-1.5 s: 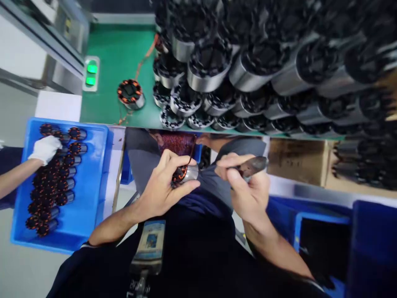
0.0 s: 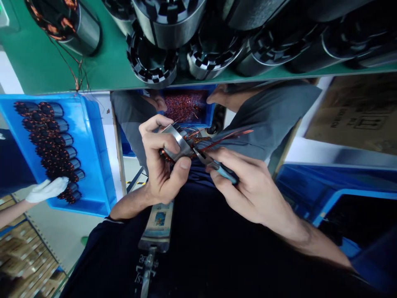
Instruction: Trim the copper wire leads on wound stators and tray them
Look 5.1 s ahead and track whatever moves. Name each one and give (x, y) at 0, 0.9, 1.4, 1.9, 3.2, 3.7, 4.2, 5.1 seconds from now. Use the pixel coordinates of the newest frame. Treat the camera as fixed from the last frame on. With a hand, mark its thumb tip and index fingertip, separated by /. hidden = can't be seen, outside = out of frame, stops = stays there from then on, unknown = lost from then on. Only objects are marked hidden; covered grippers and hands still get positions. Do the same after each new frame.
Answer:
copper-wound stator: (177, 144) (182, 147) (186, 148) (189, 150) (193, 158) (80, 191) (76, 194) hidden
copper-wound stator: (67, 22) (67, 22) (67, 22) (67, 22) (67, 22) (67, 22) (67, 22) (70, 87)
blue-handled wire cutters: (215, 166) (208, 148) (229, 163) (220, 161) (221, 167) (203, 162) (191, 158) (213, 169)
left hand: (189, 163)/(176, 150) (177, 167)/(170, 122) (183, 161)/(191, 132) (183, 150)/(191, 135) (186, 153)/(184, 153) (93, 191)/(77, 185) (85, 191)/(76, 186) (111, 101)/(64, 46)
right hand: (209, 171)/(192, 160) (187, 165)/(193, 154) (222, 165)/(201, 144) (212, 163)/(198, 149) (214, 162)/(197, 144) unknown

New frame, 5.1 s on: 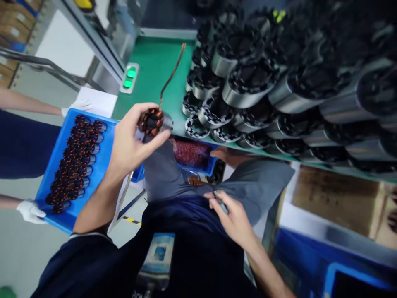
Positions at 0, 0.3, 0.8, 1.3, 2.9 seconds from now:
copper-wound stator: (155, 123) (200, 199) (210, 185) (196, 167) (203, 181)
blue-handled wire cutters: (220, 203) (260, 196) (259, 188) (227, 202) (226, 191)
left hand: (175, 136)/(165, 108) (203, 222)/(215, 191) (209, 205)/(202, 184) (199, 176)/(189, 175) (194, 183)/(204, 160)
right hand: (211, 196)/(204, 193) (217, 189)/(217, 180) (223, 182)/(215, 184) (219, 201)/(212, 195) (205, 201)/(209, 191)

